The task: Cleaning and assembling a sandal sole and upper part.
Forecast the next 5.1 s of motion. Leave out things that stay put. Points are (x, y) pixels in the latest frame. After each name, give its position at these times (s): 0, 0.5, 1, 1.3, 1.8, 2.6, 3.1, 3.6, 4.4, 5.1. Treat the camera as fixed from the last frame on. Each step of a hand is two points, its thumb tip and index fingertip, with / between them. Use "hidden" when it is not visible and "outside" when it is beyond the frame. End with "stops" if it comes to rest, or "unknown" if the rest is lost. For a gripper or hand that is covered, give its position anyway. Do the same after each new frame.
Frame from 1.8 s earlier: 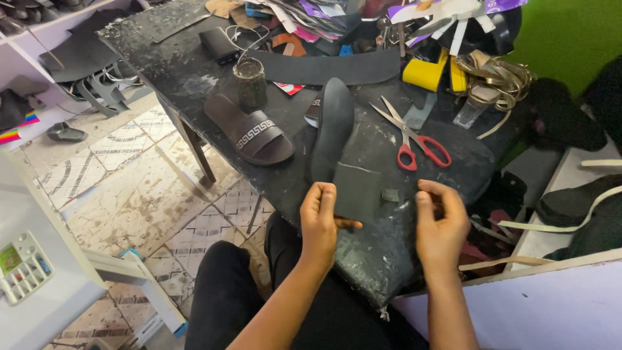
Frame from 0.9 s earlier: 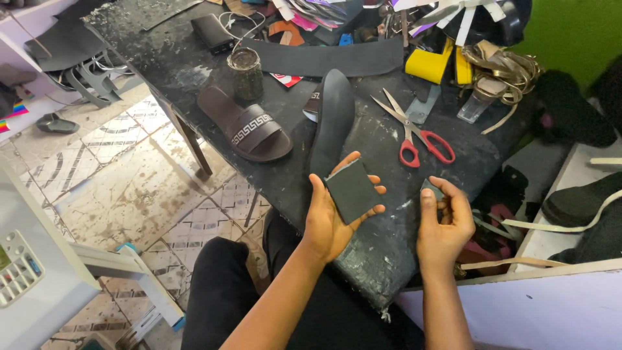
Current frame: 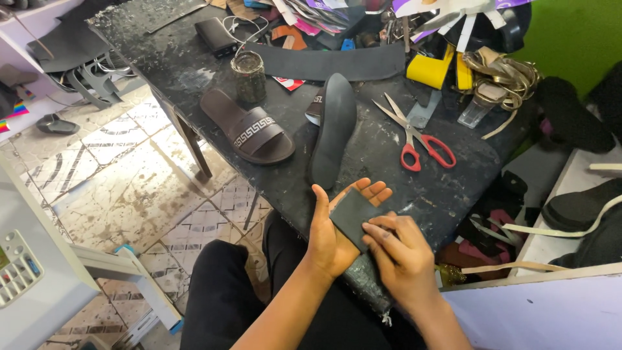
square black rubber heel piece: (355, 218) (358, 219) (356, 223) (358, 226) (365, 232) (362, 236) (359, 235) (356, 239) (354, 239) (349, 241)
left hand: (310, 185)/(366, 182) (318, 186)/(362, 186) (308, 188)/(357, 190) (306, 186)/(361, 191) (310, 192)/(369, 196) (303, 197)/(366, 199) (301, 199)/(358, 202) (302, 201)/(357, 203) (302, 205)/(350, 205) (309, 206)/(352, 208)
right hand: (367, 238)/(367, 224) (384, 224)/(383, 215) (373, 247)/(371, 235) (384, 241)/(386, 228) (395, 234)/(401, 236) (393, 237)/(389, 255) (380, 256)/(380, 278) (384, 248)/(383, 265) (368, 249)/(379, 270) (366, 234)/(378, 259)

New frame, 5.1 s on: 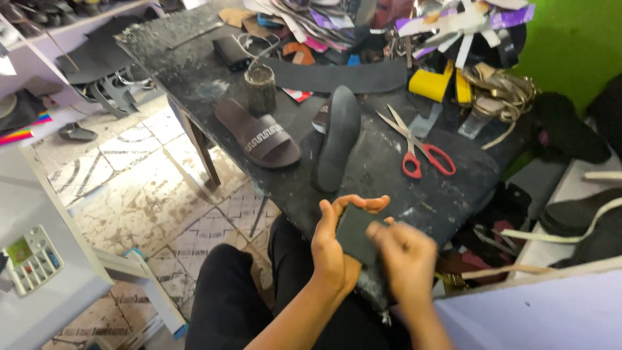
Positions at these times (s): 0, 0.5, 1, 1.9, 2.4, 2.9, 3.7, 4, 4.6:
square black rubber heel piece: (357, 233) (359, 227) (366, 240) (364, 245) (372, 246) (375, 244) (379, 238) stops
left hand: (321, 200)/(360, 204) (326, 201)/(363, 204) (343, 207)/(373, 204) (340, 208)/(385, 210) (353, 215)/(385, 210) (366, 221)/(390, 211) (372, 221)/(390, 206) (356, 213)/(378, 199) (373, 218)/(392, 204)
right hand: (373, 230)/(384, 254) (358, 240)/(360, 259) (377, 218)/(375, 237) (371, 223)/(370, 237) (392, 225)/(384, 245) (394, 230)/(385, 243) (395, 223)/(385, 237) (400, 224)/(392, 239) (399, 226)/(385, 240)

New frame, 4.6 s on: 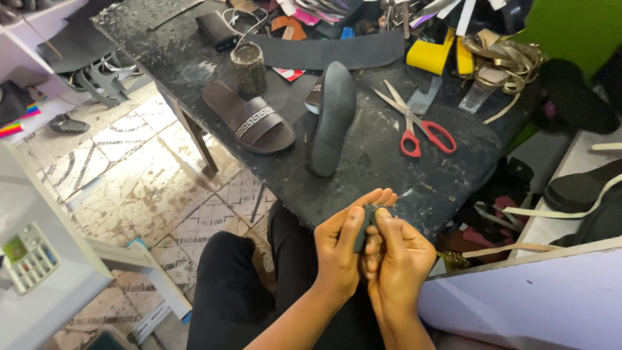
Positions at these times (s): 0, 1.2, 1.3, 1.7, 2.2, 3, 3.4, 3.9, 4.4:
square black rubber heel piece: (365, 227) (353, 231) (351, 230) (341, 221) (340, 221) (339, 228) (348, 226) (354, 234) (341, 224)
left hand: (358, 208)/(379, 192) (325, 197)/(346, 196) (319, 192)/(343, 195) (296, 182)/(332, 185) (293, 185)/(332, 188) (284, 192)/(329, 191) (301, 191)/(346, 185) (330, 196)/(376, 190) (316, 197)/(347, 184)
right hand: (387, 214)/(373, 230) (397, 206)/(388, 222) (396, 207)/(387, 223) (360, 241)/(363, 262) (371, 217)/(368, 235) (355, 251)/(355, 273) (392, 220)/(383, 229) (359, 207)/(358, 227) (347, 235)/(348, 257)

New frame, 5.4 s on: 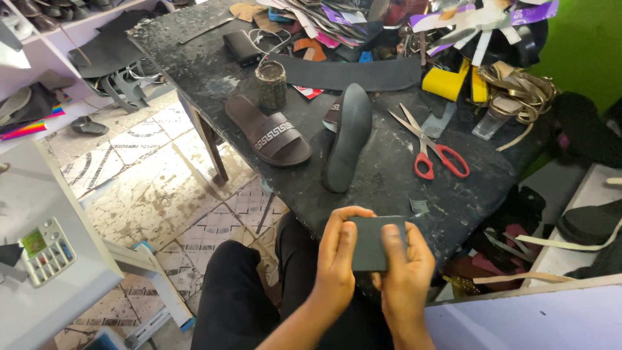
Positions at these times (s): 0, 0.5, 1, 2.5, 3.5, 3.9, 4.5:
square black rubber heel piece: (376, 243) (400, 251) (403, 256) (360, 251) (351, 250) (364, 238) (353, 247)
brown slide sandal with patterned strap: (268, 130) (267, 133) (249, 103) (302, 187) (286, 183) stops
left hand: (348, 223)/(368, 219) (246, 148)/(253, 119) (257, 146)/(245, 110) (339, 248)/(324, 175) (305, 204)/(309, 169) (313, 212)/(306, 170) (325, 230)/(305, 168)
right hand: (390, 228)/(380, 229) (411, 245)/(398, 238) (417, 247)/(397, 234) (332, 266)/(385, 213) (372, 260)/(379, 221) (381, 254)/(396, 234) (380, 252)/(375, 235)

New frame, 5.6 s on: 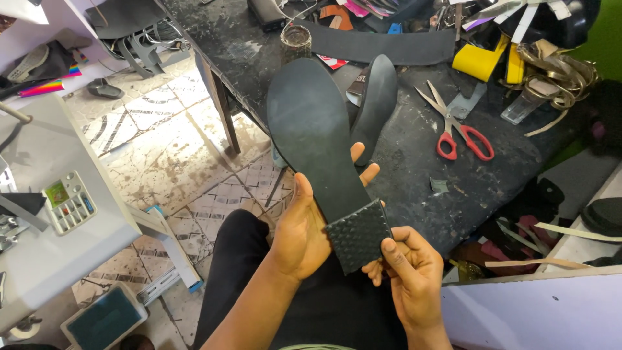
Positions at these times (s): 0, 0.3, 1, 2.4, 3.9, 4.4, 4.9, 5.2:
square black rubber heel piece: (360, 237) (363, 238) (364, 240) (366, 239) (378, 231) (380, 234) stops
brown slide sandal with patterned strap: (317, 148) (328, 142) (330, 143) (332, 145) (374, 147) (383, 141) (392, 132) (386, 135)
left hand: (295, 171)/(342, 142) (301, 174)/(352, 144) (305, 178)/(357, 145) (355, 218)/(346, 141) (377, 218)/(375, 202) (381, 223)/(374, 207) (380, 229)/(375, 207) (377, 229)/(373, 211)

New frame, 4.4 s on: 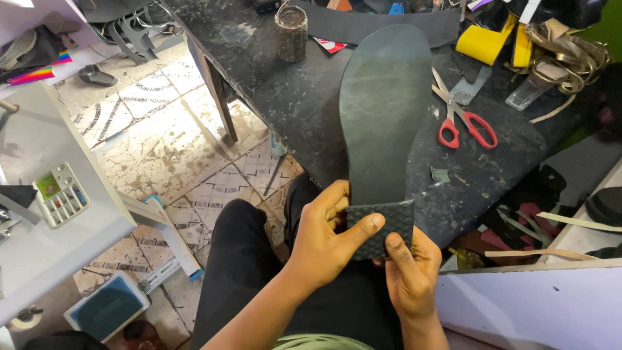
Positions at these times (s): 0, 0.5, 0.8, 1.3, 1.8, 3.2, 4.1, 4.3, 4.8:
square black rubber heel piece: (380, 229) (380, 233) (378, 233) (380, 232) (380, 233) (366, 244) (363, 246) (362, 246) (356, 222)
brown slide sandal with patterned strap: (383, 131) (393, 122) (386, 125) (387, 125) (384, 127) (352, 138) (357, 135) (357, 135) (319, 129)
left hand: (381, 218)/(374, 202) (380, 225)/(375, 202) (377, 225)/(373, 206) (380, 224)/(375, 206) (380, 223)/(373, 206) (309, 164)/(389, 175) (308, 168)/(383, 180) (308, 166)/(381, 179) (290, 162)/(359, 151)
right hand: (397, 236)/(379, 236) (395, 239)/(376, 237) (394, 241)/(375, 237) (397, 241)/(378, 239) (397, 241)/(379, 241) (383, 248)/(368, 254) (381, 251)/(368, 257) (375, 252)/(362, 250) (329, 258)/(376, 209)

